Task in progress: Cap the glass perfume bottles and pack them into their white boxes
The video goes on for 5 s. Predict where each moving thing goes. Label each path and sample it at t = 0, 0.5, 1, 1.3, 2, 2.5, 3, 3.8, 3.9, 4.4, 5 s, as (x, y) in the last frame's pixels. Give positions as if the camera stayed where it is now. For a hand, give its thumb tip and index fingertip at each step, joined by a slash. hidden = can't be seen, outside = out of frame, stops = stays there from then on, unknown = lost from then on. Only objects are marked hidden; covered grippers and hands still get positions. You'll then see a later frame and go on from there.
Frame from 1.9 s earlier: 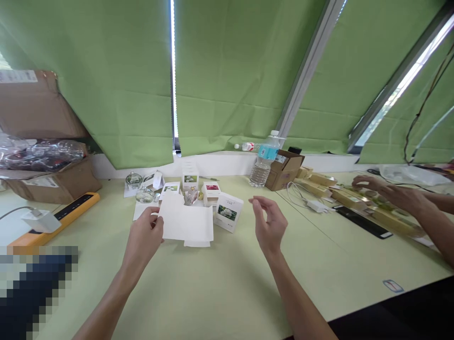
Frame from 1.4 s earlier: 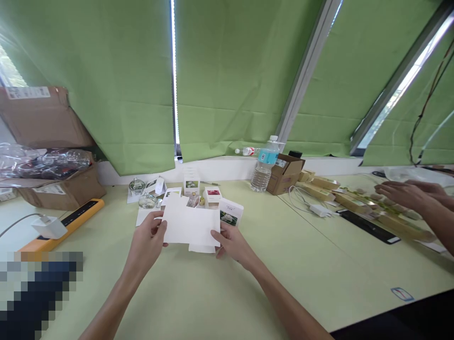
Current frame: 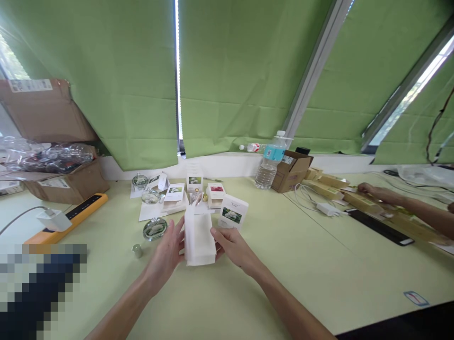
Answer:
white folded cardboard insert: (199, 237) (199, 237) (197, 234) (194, 231) (194, 226) (194, 223) (203, 228) (205, 238) (201, 235) (188, 223) (183, 219)
white perfume box with green flower picture: (233, 213) (233, 213) (233, 213) (233, 213) (233, 213) (233, 213) (233, 213) (233, 213) (233, 213) (232, 217) (212, 235)
right hand: (213, 228)/(204, 245) (212, 230)/(203, 244) (216, 225)/(205, 226) (208, 253)/(208, 213) (206, 245)/(204, 217) (208, 241)/(201, 231) (211, 236)/(207, 236) (217, 240)/(211, 216) (233, 222)/(224, 215) (238, 212)/(235, 210) (212, 241)/(212, 236)

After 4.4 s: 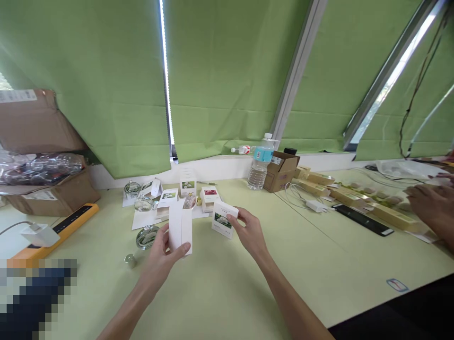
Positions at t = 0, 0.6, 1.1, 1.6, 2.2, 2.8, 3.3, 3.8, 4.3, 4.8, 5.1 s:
white folded cardboard insert: (180, 229) (175, 225) (167, 220) (167, 222) (171, 221) (192, 229) (226, 201) (221, 204) (197, 203) (199, 206) (201, 207)
white perfume box with green flower picture: (224, 219) (205, 238) (197, 235) (196, 232) (199, 231) (199, 231) (199, 231) (200, 233) (195, 237) stops
left hand: (188, 239)/(176, 222) (181, 233)/(173, 218) (171, 228)/(167, 214) (166, 230)/(169, 215) (179, 236)/(162, 213) (196, 252)/(174, 220) (185, 238)/(183, 221) (195, 229)/(199, 215) (189, 229)/(189, 216) (186, 230)/(185, 216) (186, 230)/(183, 218)
right hand: (229, 214)/(227, 212) (205, 244)/(205, 239) (207, 238)/(196, 229) (204, 237)/(194, 227) (204, 244)/(198, 232) (195, 247)/(192, 235) (228, 215)/(225, 210) (224, 218)/(222, 212) (203, 212)/(200, 206) (205, 215)/(202, 210) (209, 214)/(205, 207)

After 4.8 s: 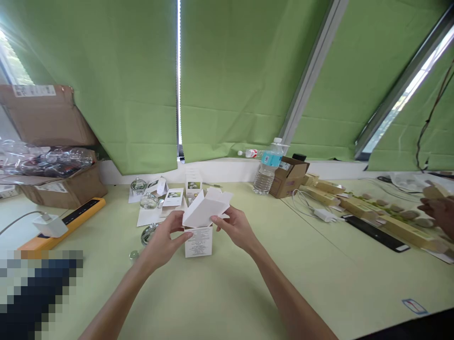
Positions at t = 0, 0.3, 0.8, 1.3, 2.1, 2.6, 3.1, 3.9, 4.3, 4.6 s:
white folded cardboard insert: (206, 208) (209, 208) (210, 209) (211, 210) (210, 210) (210, 210) (209, 211) (210, 214) (209, 217) (206, 216)
left hand: (193, 231)/(192, 217) (193, 231)/(190, 218) (192, 233)/(191, 218) (194, 236)/(192, 221) (192, 229)/(189, 222) (191, 229)/(191, 222) (189, 229)/(193, 226) (192, 232)/(193, 220) (195, 234)/(195, 219) (193, 232)/(191, 215)
right hand: (213, 217)/(209, 211) (216, 216)/(212, 209) (216, 217)/(212, 211) (218, 214)/(214, 214) (216, 215)/(213, 212) (216, 215)/(215, 211) (219, 215)/(220, 197) (224, 215)/(221, 205) (223, 216)/(220, 210) (223, 218)/(220, 213)

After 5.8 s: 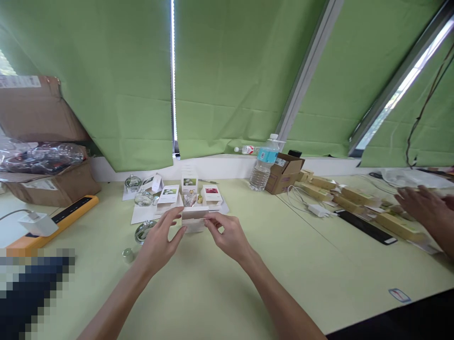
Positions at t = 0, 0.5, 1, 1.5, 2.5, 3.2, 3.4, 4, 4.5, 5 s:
white perfume box with green flower picture: (194, 226) (192, 227) (192, 228) (192, 228) (193, 227) (191, 228) (190, 228) (191, 226) (202, 217) (201, 215)
left hand: (184, 227)/(184, 209) (182, 228)/(182, 206) (182, 227)/(183, 214) (182, 227)/(185, 214) (182, 226)/(181, 212) (182, 226)/(184, 215) (183, 226)/(182, 213) (184, 227)/(178, 206) (183, 227)/(184, 214) (177, 223)/(180, 217)
right hand: (208, 222)/(202, 220) (208, 222)/(202, 219) (209, 221)/(200, 218) (210, 220)/(201, 217) (214, 222)/(206, 207) (208, 224)/(200, 210) (209, 226)/(198, 219) (200, 231)/(205, 211) (208, 223)/(207, 219) (209, 226)/(210, 212)

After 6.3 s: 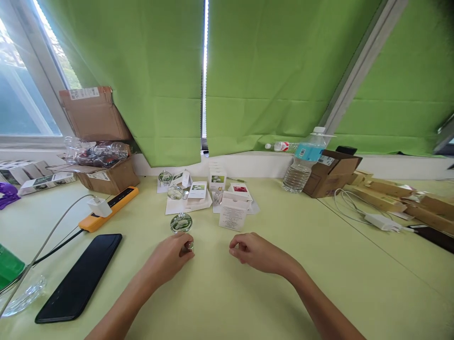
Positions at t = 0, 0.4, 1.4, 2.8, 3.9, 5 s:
round glass perfume bottle: (181, 223) (181, 223) (180, 223) (201, 239) (203, 243) (201, 244)
shiny cylindrical perfume cap: (189, 246) (171, 242) (172, 243) hidden hidden hidden
small silver bottle stopper: hidden (190, 246) (194, 247) (205, 229) hidden hidden
left hand: (188, 252)/(190, 252) (176, 243)/(178, 243) (178, 227)/(174, 216) (199, 241)/(202, 231) (203, 245)/(207, 233) (203, 245)/(209, 235)
right hand: (234, 251)/(233, 257) (228, 249)/(226, 255) (195, 250)/(192, 249) (209, 231)/(206, 225) (208, 234)/(198, 227) (207, 235)/(198, 232)

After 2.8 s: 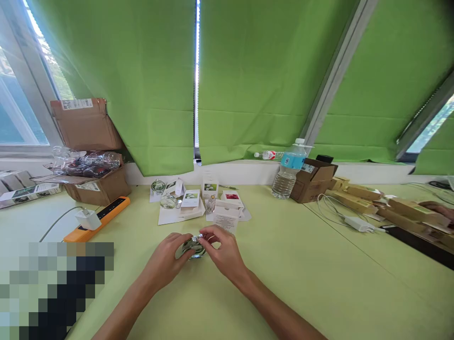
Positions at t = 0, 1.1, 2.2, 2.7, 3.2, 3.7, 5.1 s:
left hand: (192, 251)/(195, 240) (196, 254)/(201, 242) (196, 254)/(202, 244) (197, 254)/(202, 247) (196, 254)/(202, 245) (195, 254)/(196, 241) (186, 235)/(184, 224)
right hand: (202, 239)/(199, 233) (201, 242)/(191, 236) (200, 244)/(191, 241) (201, 243)/(191, 243) (200, 243)/(190, 239) (199, 250)/(198, 229) (210, 242)/(203, 233)

